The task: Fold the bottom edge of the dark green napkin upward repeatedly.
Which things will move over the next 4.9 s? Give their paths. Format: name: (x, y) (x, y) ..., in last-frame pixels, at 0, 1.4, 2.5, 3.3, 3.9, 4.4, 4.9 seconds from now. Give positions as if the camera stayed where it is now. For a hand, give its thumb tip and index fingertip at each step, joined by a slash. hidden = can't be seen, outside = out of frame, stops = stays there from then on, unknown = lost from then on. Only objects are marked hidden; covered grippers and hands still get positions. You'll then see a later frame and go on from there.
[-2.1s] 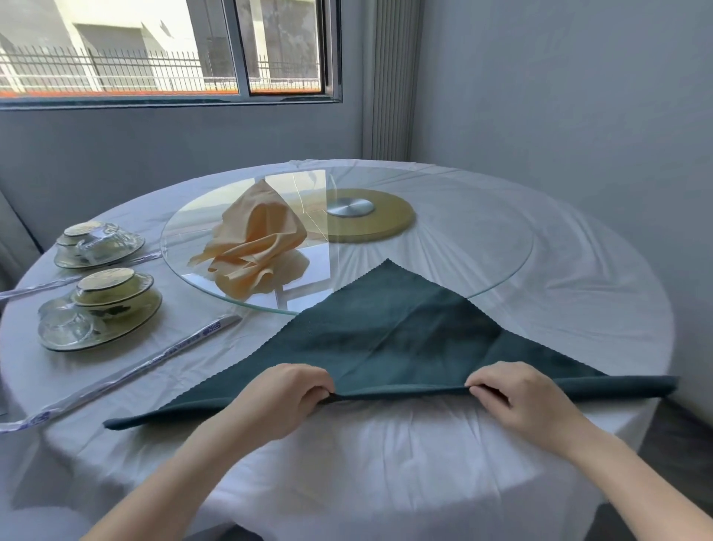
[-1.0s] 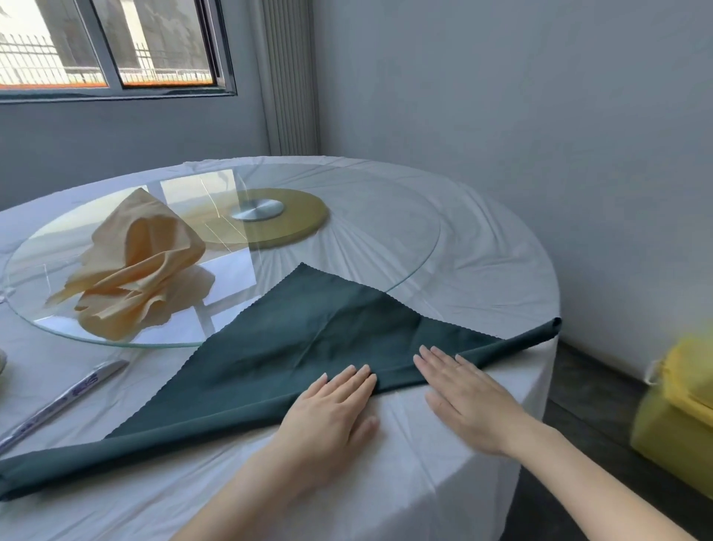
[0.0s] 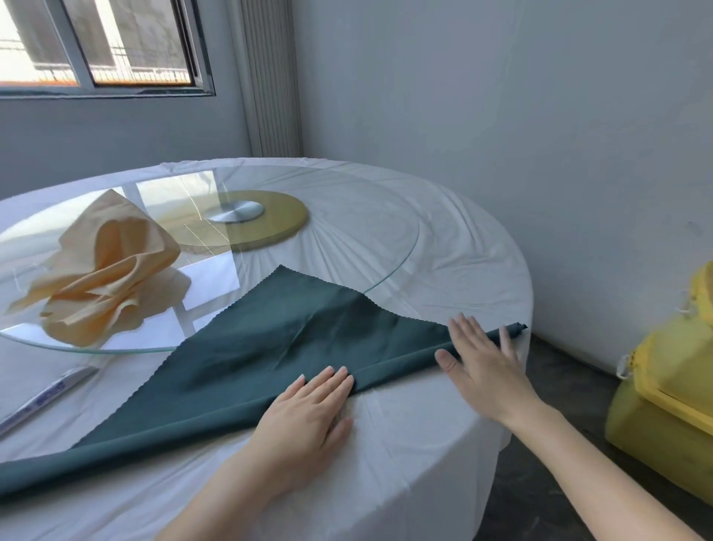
dark green cloth napkin: (290, 355) (262, 367) (288, 355) (287, 367) stops
left hand: (349, 416)/(355, 360) (135, 505)/(160, 416) (223, 418)/(234, 418) (267, 399)/(276, 379) (350, 429)/(337, 366) (351, 427)/(343, 366) (340, 432)/(341, 366)
right hand: (440, 351)/(450, 312) (298, 433)/(300, 367) (330, 397)/(322, 381) (331, 386)/(330, 388) (359, 410)/(347, 357) (405, 383)/(402, 335) (445, 347)/(452, 318)

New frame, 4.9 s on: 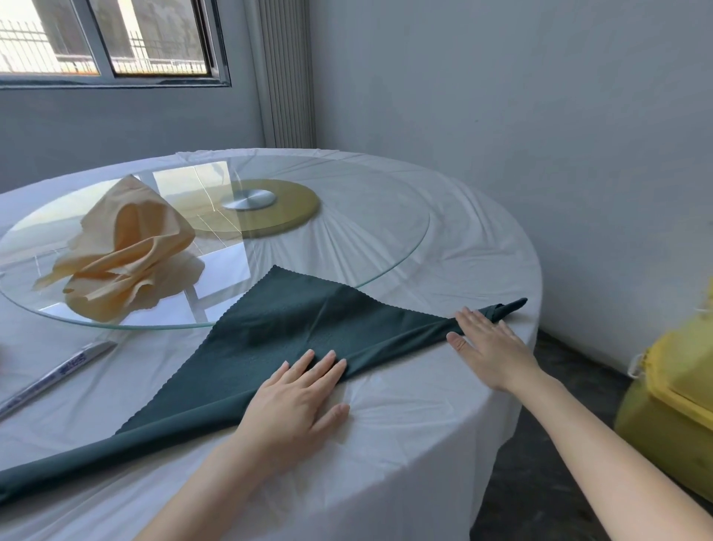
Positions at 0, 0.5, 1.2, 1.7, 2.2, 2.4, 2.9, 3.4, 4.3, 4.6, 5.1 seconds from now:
dark green cloth napkin: (290, 344) (291, 345) (289, 345) (279, 351) (274, 360) (280, 356) (288, 352) (295, 357) (291, 344) (290, 345) (297, 345)
left hand: (343, 409)/(346, 349) (345, 405)/(348, 347) (316, 418)/(292, 361) (235, 448)/(232, 377) (129, 487)/(127, 408) (140, 449)/(113, 401) (265, 396)/(266, 390) (246, 384)/(255, 377) (335, 399)/(330, 347) (344, 394)/(330, 346) (335, 408)/(332, 344)
right hand: (449, 335)/(457, 307) (459, 315)/(473, 300) (336, 392)/(328, 340) (307, 399)/(301, 349) (304, 402)/(302, 349) (307, 401)/(303, 348) (326, 386)/(315, 352) (348, 367)/(342, 367) (371, 375)/(355, 330) (392, 359)/(390, 321) (438, 337)/(448, 307)

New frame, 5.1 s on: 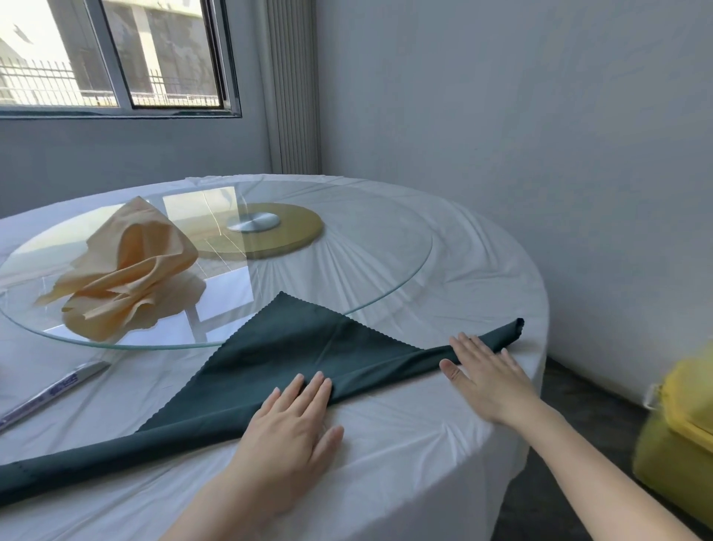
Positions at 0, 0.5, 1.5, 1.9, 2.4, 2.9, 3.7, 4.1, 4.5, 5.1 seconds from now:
dark green cloth napkin: (295, 368) (291, 367) (286, 368) (285, 373) (267, 376) (254, 384) (283, 375) (287, 383) (294, 375) (289, 370)
left hand: (334, 436)/(332, 368) (339, 413)/(325, 410) (347, 420)/(325, 364) (278, 437)/(262, 395) (188, 490)/(199, 400) outside/(80, 442) (242, 420)/(250, 403) (238, 421)/(249, 423) (268, 406)/(282, 402) (338, 410)/(334, 362)
right hand: (443, 361)/(452, 330) (463, 345)/(484, 324) (329, 416)/(331, 353) (317, 421)/(322, 353) (279, 446)/(273, 377) (284, 446)/(273, 380) (323, 404)/(311, 376) (346, 398)/(339, 395) (344, 380)/(336, 382) (378, 373)/(377, 339)

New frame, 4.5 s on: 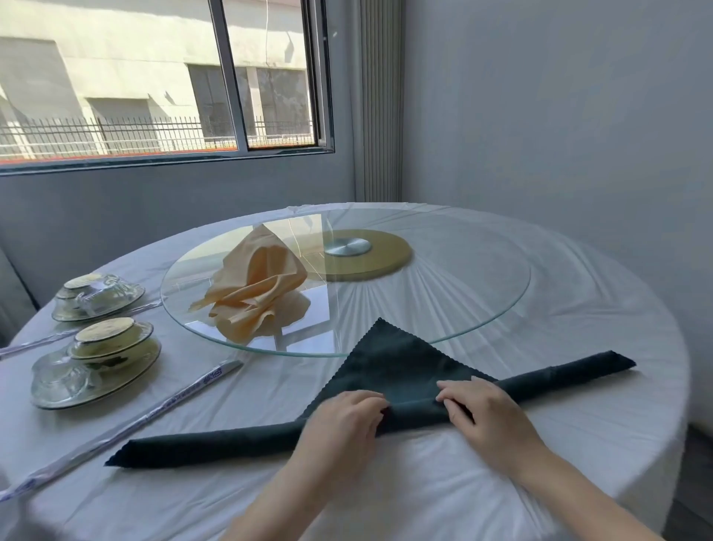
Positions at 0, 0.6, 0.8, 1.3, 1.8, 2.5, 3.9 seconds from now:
dark green cloth napkin: (399, 393) (394, 388) (393, 384) (390, 387) (387, 388) (395, 395) (382, 397)
left hand: (378, 419)/(389, 417) (448, 432)/(437, 385) (441, 444)/(437, 385) (443, 443)/(437, 383) (448, 447)/(438, 385) (412, 451)/(383, 389) (223, 497)/(223, 415)
right hand: (447, 404)/(438, 405) (482, 402)/(479, 368) (511, 398)/(510, 366) (574, 385)/(573, 358) (589, 379)/(592, 349) (444, 419)/(420, 370) (437, 430)/(407, 390)

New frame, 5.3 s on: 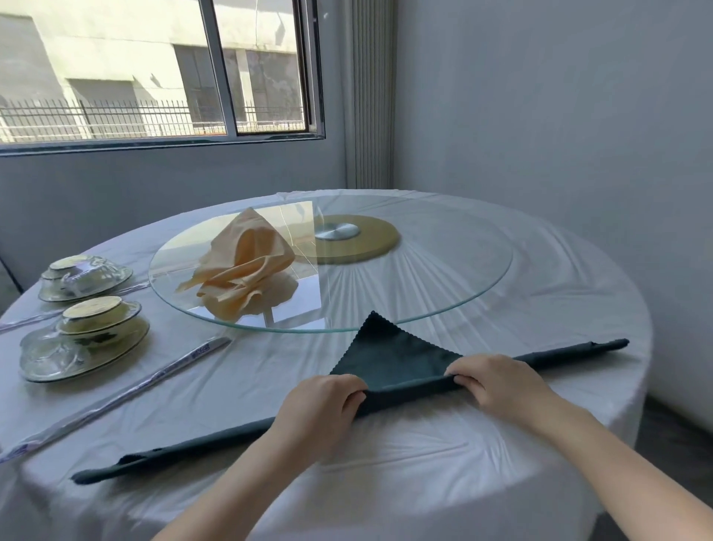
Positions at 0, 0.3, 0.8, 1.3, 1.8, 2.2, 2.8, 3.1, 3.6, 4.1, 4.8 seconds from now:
dark green cloth napkin: (396, 377) (392, 373) (382, 368) (385, 368) (382, 368) (383, 367) (383, 361) (384, 372) (370, 372) (366, 381) (371, 381)
left hand: (360, 381)/(369, 375) (356, 375)/(372, 370) (440, 400)/(431, 359) (439, 406)/(433, 357) (440, 396)/(422, 387) (439, 404)/(434, 356) (422, 408)/(411, 361) (389, 433)/(367, 372) (376, 451)/(352, 377) (269, 466)/(274, 397) (236, 435)/(224, 397)
right hand: (453, 370)/(440, 371) (444, 365)/(436, 359) (446, 379)/(441, 348) (487, 367)/(495, 339) (542, 349)/(554, 331) (561, 339)/(584, 323) (439, 381)/(424, 346) (436, 384)/(425, 345) (394, 401)/(375, 359) stops

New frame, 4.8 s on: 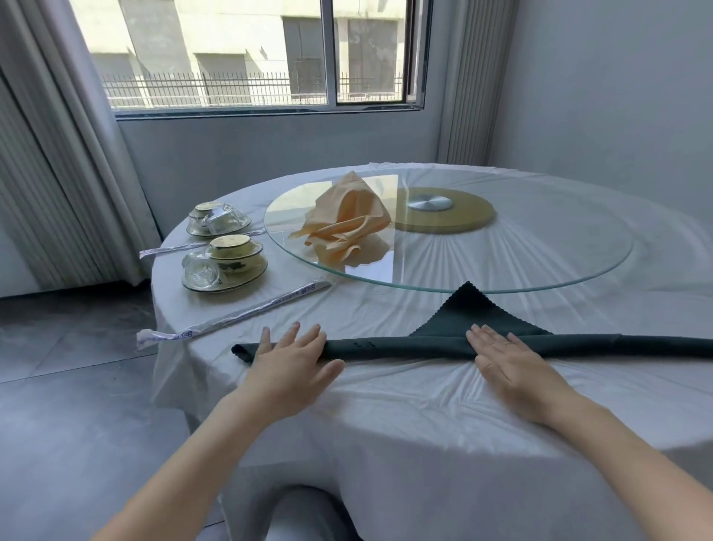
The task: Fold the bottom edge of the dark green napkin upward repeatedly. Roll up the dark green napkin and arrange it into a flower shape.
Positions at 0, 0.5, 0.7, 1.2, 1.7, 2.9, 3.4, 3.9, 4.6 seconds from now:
dark green cloth napkin: (462, 337) (471, 335) (490, 336) (572, 330) (556, 334) (549, 329) stops
left hand: (341, 356)/(329, 326) (431, 346)/(435, 347) (455, 349)/(454, 355) (526, 362)/(538, 356) (428, 374)/(446, 388) (424, 371)/(410, 379) (414, 379)/(431, 379) (432, 378)/(428, 376) (444, 365)/(448, 370)
right hand: (484, 356)/(466, 324) (530, 349)/(516, 327) (556, 358)/(545, 343) (656, 328)/(619, 313) (471, 388)/(466, 380) (420, 388)/(444, 386) (430, 385)/(436, 403) (421, 402)/(437, 390) (455, 380)/(461, 386)

